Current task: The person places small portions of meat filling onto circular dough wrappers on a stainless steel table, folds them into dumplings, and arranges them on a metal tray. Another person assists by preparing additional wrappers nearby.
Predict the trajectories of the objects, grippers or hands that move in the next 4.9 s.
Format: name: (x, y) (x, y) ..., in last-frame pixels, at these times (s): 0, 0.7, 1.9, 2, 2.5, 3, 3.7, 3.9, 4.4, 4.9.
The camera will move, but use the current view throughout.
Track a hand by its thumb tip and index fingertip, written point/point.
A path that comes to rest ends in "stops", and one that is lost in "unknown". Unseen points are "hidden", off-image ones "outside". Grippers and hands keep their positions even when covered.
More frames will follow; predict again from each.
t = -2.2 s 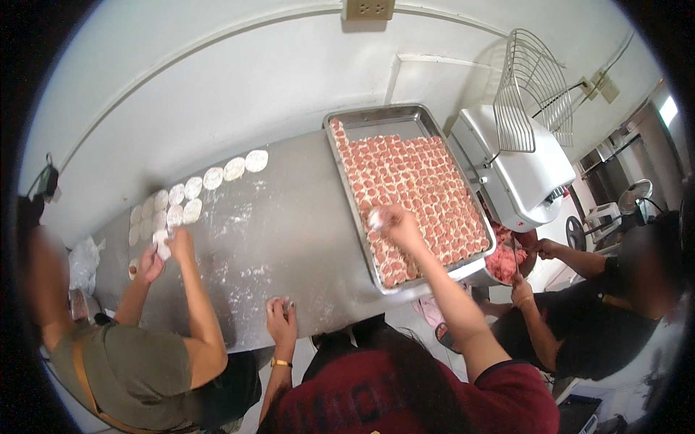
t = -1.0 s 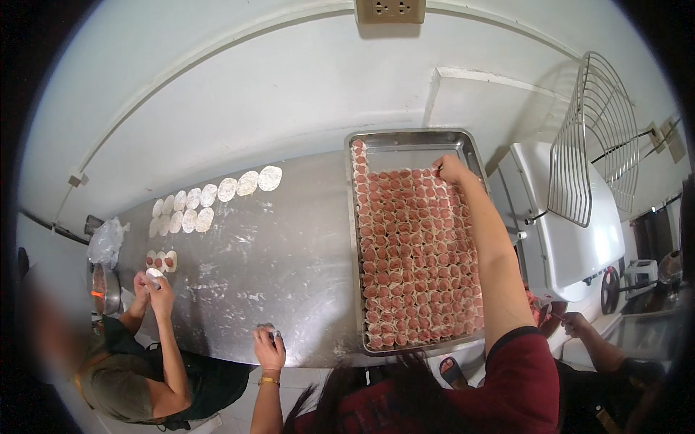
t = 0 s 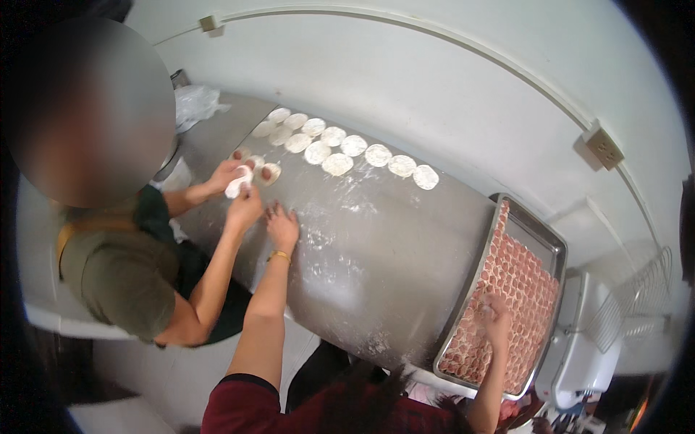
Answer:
dumpling wrapper with meat filling: (268, 174) hidden hidden hidden (348, 255) (382, 331) (384, 328) (388, 326) (391, 329) (389, 333)
left hand: (289, 212)/(275, 203) (292, 207)/(279, 195) (400, 263)/(406, 247) (400, 263)/(407, 247) (336, 254)/(346, 247) (374, 312)/(379, 311) (374, 322)/(377, 314) (376, 321)/(380, 313) (379, 327)/(380, 318) (385, 335)/(384, 324)
right hand: (485, 311)/(484, 297) (422, 346)/(424, 332) (431, 356)/(435, 344) (432, 357)/(436, 345) (410, 340)/(416, 328) (400, 324)/(398, 319) (388, 327)/(389, 317) (396, 323)/(397, 315) (395, 329)/(400, 316) (397, 334)/(397, 323)

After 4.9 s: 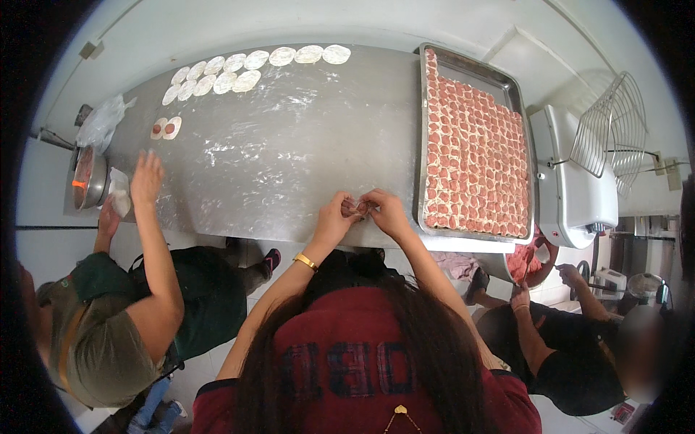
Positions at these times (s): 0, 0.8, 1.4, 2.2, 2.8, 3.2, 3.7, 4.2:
dumpling wrapper with meat filling: (357, 206) (367, 210) (366, 207) (377, 216) (382, 212) (371, 193) (437, 166) (509, 112)
dumpling wrapper with meat filling: (172, 128) (172, 128) (172, 128) (172, 128) (176, 129) (195, 134) (269, 153) (341, 177)
dumpling wrapper with meat filling: (159, 128) (159, 128) (159, 128) (159, 128) (158, 131) (175, 136) (238, 143) (303, 167)
left hand: (358, 214)/(352, 203) (364, 218)/(357, 209) (365, 210)/(359, 202) (193, 167)/(188, 163) (176, 143)/(169, 137) (200, 149)/(192, 142) (265, 173)/(257, 159) (326, 199)/(314, 184)
right hand: (371, 210)/(364, 198) (375, 213)/(370, 202) (379, 216)/(371, 202) (379, 221)/(375, 205) (388, 223)/(380, 202) (375, 201)/(368, 181) (439, 174)/(441, 163) (511, 113)/(511, 104)

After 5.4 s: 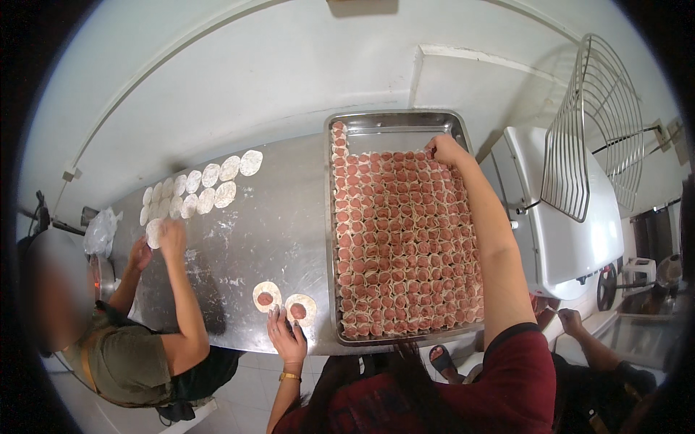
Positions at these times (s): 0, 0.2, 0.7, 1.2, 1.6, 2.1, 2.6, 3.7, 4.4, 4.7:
right hand: (437, 156)/(428, 152) (438, 156)/(429, 153) (438, 153)/(429, 148) (436, 150)/(439, 144) (437, 152)/(430, 148) (442, 156)/(431, 149) (433, 151)/(428, 150) (357, 238)/(350, 226) (322, 305)/(323, 299) (321, 304)/(322, 297)

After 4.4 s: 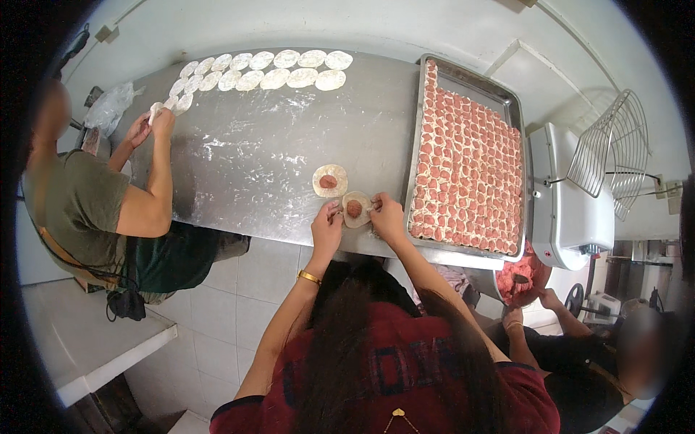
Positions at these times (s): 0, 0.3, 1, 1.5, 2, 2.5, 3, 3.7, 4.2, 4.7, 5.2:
dumpling wrapper with meat filling: (355, 208) (357, 209) (352, 209) (355, 214) (356, 214) (357, 218) (357, 218) (388, 194) (506, 118) (495, 120) (495, 119)
left hand: (338, 214)/(337, 204) (339, 216)/(342, 201) (345, 212)/(342, 206) (347, 217)/(346, 210) (360, 222)/(353, 211) (352, 224)/(347, 216) (354, 224)/(350, 215) (307, 202)/(301, 193) (297, 200)/(291, 197) stops
right hand: (373, 209)/(375, 204) (372, 208)/(373, 202) (359, 213)/(359, 203) (368, 217)/(364, 203) (369, 213)/(363, 205) (366, 218)/(361, 211) (373, 220)/(366, 211) (387, 203)/(385, 190) (506, 119)/(507, 114) (494, 123)/(492, 118) (496, 123)/(490, 117)

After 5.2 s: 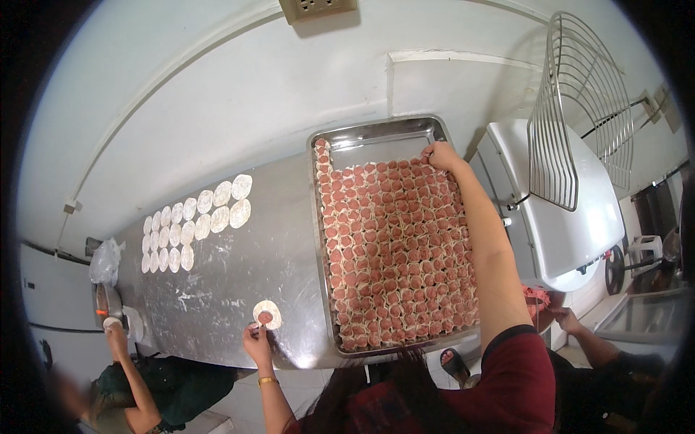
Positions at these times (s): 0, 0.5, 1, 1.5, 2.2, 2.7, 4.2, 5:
dumpling wrapper with meat filling: (266, 316) (267, 316) (266, 322) (273, 320) (273, 326) (289, 332) (291, 341) (293, 340)
left hand: (262, 328)/(256, 327) (266, 327)/(262, 327) (272, 328)/(262, 323) (275, 327)/(269, 313) (277, 327)/(275, 325) (293, 331)/(289, 326) (305, 338)/(299, 331) (298, 337)/(295, 332)
right hand: (430, 159)/(422, 155) (424, 147)/(418, 132) (291, 313)/(285, 304) (291, 315)/(290, 304) (292, 322)/(290, 310) (306, 330)/(304, 320) (310, 333)/(303, 327) (312, 332)/(302, 324)

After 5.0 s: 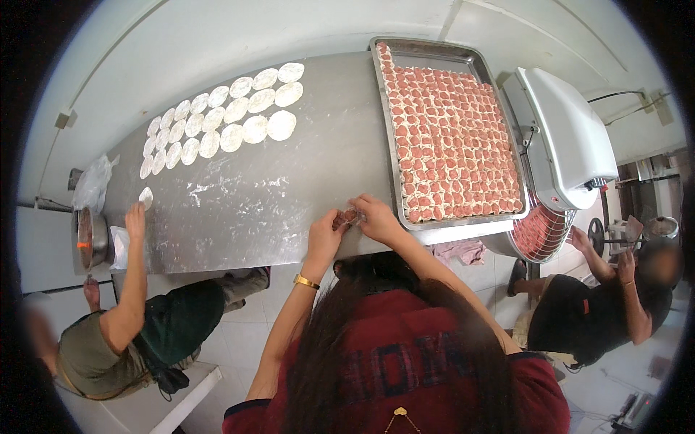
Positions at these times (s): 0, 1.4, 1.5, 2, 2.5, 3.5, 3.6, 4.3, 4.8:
dumpling wrapper with meat filling: (349, 217) (484, 74) (478, 73) (469, 80) (471, 81) hidden hidden hidden hidden
left hand: (345, 223)/(341, 217) (311, 231)/(306, 227) (311, 233)/(306, 228) (309, 235)/(304, 232) (311, 233)/(306, 230) (318, 231)/(313, 227) (318, 230)/(313, 226) (325, 210)/(319, 205) (262, 243)/(260, 239)
right hand: (360, 218)/(351, 206) (486, 79)/(484, 72) (479, 77)/(477, 71) (472, 83)/(467, 79) (474, 83)/(468, 79) (474, 78)/(470, 71) (474, 73)/(468, 64) (348, 158)/(343, 141) (346, 161)/(349, 142)

